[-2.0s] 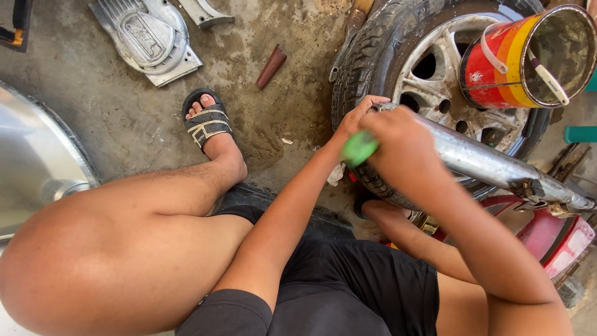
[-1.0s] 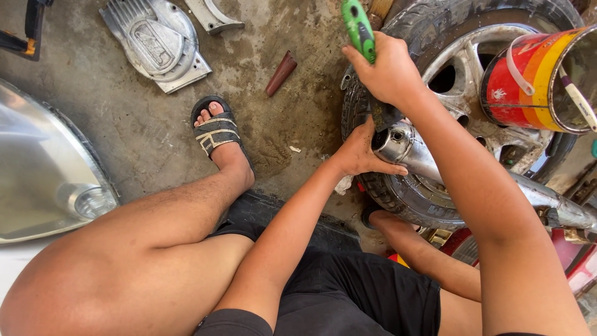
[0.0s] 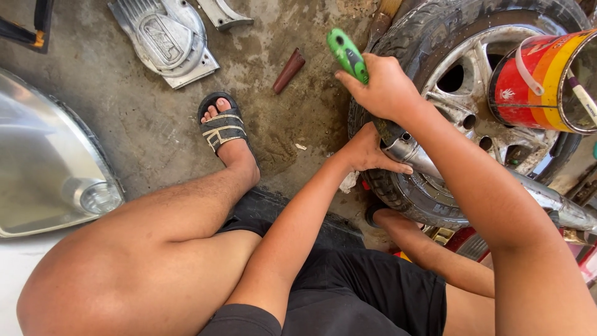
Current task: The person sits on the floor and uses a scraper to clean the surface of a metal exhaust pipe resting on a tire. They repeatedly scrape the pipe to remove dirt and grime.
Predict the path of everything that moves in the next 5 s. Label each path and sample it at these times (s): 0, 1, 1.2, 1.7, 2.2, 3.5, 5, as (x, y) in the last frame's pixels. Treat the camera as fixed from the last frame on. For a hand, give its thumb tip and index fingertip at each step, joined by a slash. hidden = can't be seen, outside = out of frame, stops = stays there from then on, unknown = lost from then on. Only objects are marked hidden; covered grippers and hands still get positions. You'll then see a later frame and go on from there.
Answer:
green-handled metal scraper: (366, 82) (363, 85) (364, 86) (357, 94) (368, 85) (414, 61) (495, 124)
chrome exhaust pipe: (518, 185) (517, 184) (513, 185) (501, 178) (500, 181) (507, 186) (512, 193)
left hand: (410, 173)/(410, 120) (413, 169)/(403, 119) (412, 167)/(406, 114) (413, 170)/(383, 120) (411, 168)/(407, 118) (414, 168)/(403, 101) (412, 173)/(419, 126)
right hand: (339, 77)/(354, 84) (338, 90)/(350, 88) (333, 88)/(355, 84) (326, 99)/(338, 93) (336, 80)/(359, 79) (391, 40)/(408, 63) (512, 79)/(491, 119)

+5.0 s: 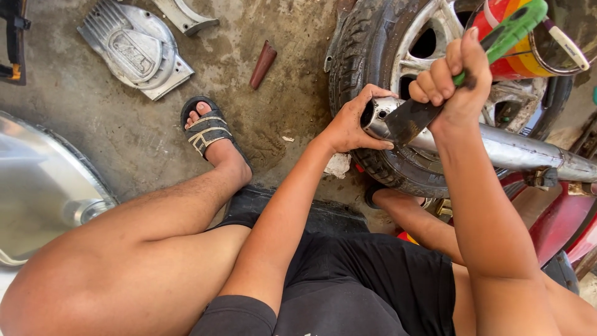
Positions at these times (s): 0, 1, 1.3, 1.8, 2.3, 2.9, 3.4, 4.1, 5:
green-handled metal scraper: (459, 79) (414, 64) (413, 59) (464, 54) (460, 78) (482, 88) (437, 74) (346, 156) (340, 159)
chrome exhaust pipe: (494, 149) (484, 141) (490, 146) (473, 139) (513, 152) (509, 152) (497, 150) (496, 146) (500, 150)
left hand: (393, 147)/(392, 98) (392, 145)/(386, 97) (389, 149)/(384, 102) (390, 145)/(390, 99) (394, 146)/(389, 96) (403, 138)/(389, 94) (400, 140)/(387, 94) (385, 121)/(385, 92) (387, 136)/(385, 100)
right hand: (467, 30)/(454, 75) (395, 38)/(398, 50) (396, 40)/(416, 59) (476, 9)/(462, 32) (469, 28)/(460, 61) (525, 42)/(487, 84) (420, 51)/(438, 82) (338, 170)/(325, 165) (333, 167)/(322, 165)

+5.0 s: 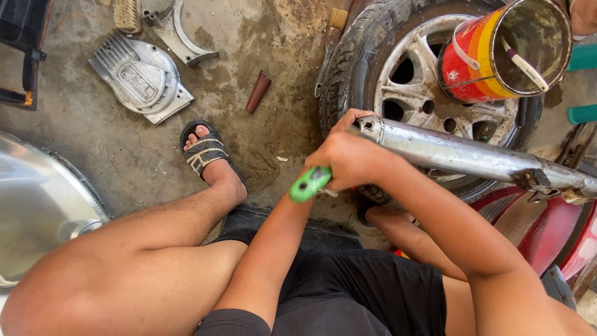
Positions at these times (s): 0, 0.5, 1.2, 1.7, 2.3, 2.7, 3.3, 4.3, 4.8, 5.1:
green-handled metal scraper: (328, 170) (471, 77) (401, 105) (311, 140) (318, 150) (316, 146) (317, 147) (327, 142) (339, 130) (335, 131)
chrome exhaust pipe: (478, 160) (485, 159) (512, 173) (510, 175) (486, 150) (479, 150) (473, 149) (462, 159) (474, 149) (467, 143)
left hand: (374, 149)/(371, 117) (384, 151)/(373, 110) (426, 138)/(401, 117) (316, 153)/(305, 132) (315, 157)/(313, 142) (314, 151)/(313, 141) (316, 150)/(315, 137) (325, 162)/(325, 153) (323, 155)/(329, 118) (336, 143)/(326, 119)
right hand: (322, 178)/(312, 177) (535, 49)/(468, 60) (392, 114)/(400, 88) (364, 170)/(372, 116) (374, 146)/(390, 98) (373, 148)/(388, 100) (373, 146)/(388, 99) (367, 139)/(384, 103) (376, 135)/(387, 91) (383, 136)/(386, 95)

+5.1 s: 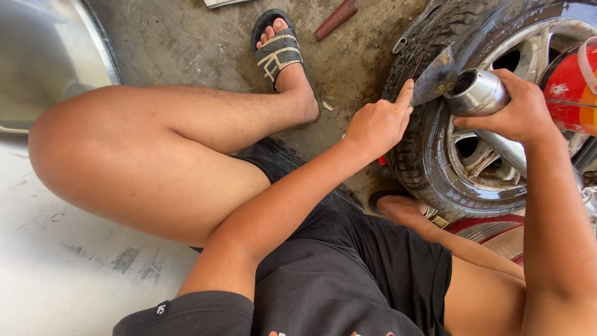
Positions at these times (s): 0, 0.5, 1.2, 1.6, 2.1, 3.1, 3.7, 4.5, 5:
green-handled metal scraper: (414, 99) (418, 92) (408, 109) (409, 113) (405, 101) (409, 97) (421, 116) (409, 100) (396, 110)
chrome exhaust pipe: (546, 163) (555, 160) (553, 162) (574, 169) (583, 169) (559, 161) (534, 164) stops
left hand: (410, 112)/(410, 81) (413, 106)/(416, 75) (401, 125)/(406, 95) (397, 129)/(403, 99) (393, 113)/(409, 88) (397, 109)/(411, 89) (390, 142)/(410, 109) (406, 108)/(408, 87) (400, 111)/(391, 99)
right hand: (459, 124)/(481, 82) (455, 109)/(499, 71) (444, 123)/(482, 87) (447, 139)/(470, 90) (449, 137)/(470, 91) (444, 133)/(470, 90) (436, 122)/(475, 98) (435, 100)/(494, 83) (435, 103)/(492, 90)

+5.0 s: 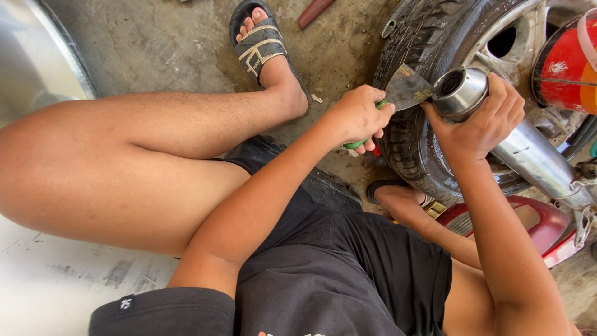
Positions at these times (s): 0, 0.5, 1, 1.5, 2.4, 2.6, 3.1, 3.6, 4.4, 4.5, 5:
green-handled metal scraper: (385, 103) (371, 120) (388, 107) (395, 96) (382, 102) (383, 100) (390, 96) (391, 100) (369, 102) (368, 100) (366, 89)
chrome exhaust pipe: (530, 155) (528, 160) (533, 168) (542, 167) (565, 168) (562, 167) (573, 174) (556, 168) (536, 168) (534, 166) (537, 155)
left hand: (390, 105)/(380, 91) (376, 123)/(365, 110) (391, 114)/(382, 93) (397, 100)/(389, 80) (390, 105)/(382, 88) (388, 106)/(383, 86) (394, 102)/(388, 85) (397, 108)/(389, 90) (375, 109)/(366, 90) (374, 105)/(365, 87) (372, 93)/(362, 74)
right hand: (426, 93)/(486, 77) (412, 123)/(457, 95) (429, 105)/(477, 75) (435, 110)/(480, 72) (440, 119)/(464, 78) (436, 123)/(460, 82) (438, 115)/(480, 72) (435, 117)/(486, 71) (419, 106)/(474, 77) (419, 103)/(473, 73) (432, 93)/(487, 53)

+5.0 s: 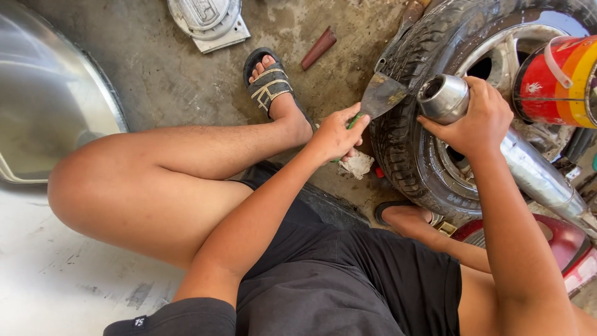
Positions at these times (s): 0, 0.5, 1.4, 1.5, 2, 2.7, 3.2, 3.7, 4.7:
green-handled metal scraper: (362, 114) (368, 114) (352, 117) (356, 122) (360, 123) (359, 127) (361, 129) (364, 127) (360, 121)
chrome exhaust pipe: (524, 163) (511, 167) (511, 170) stops
left hand: (367, 117)/(358, 102) (374, 114)/(365, 103) (357, 117)/(349, 110) (361, 124)/(353, 117) (366, 127)/(356, 121) (364, 131)/(356, 122) (369, 132)/(359, 118) (372, 129)/(361, 116) (368, 123)/(359, 108)
right hand: (422, 114)/(465, 78) (415, 113)/(456, 94) (407, 131)/(449, 106) (406, 131)/(448, 106) (407, 131)/(448, 107) (406, 132)/(447, 106) (407, 128)/(447, 106) (408, 126)/(450, 103) (406, 128)/(447, 106)

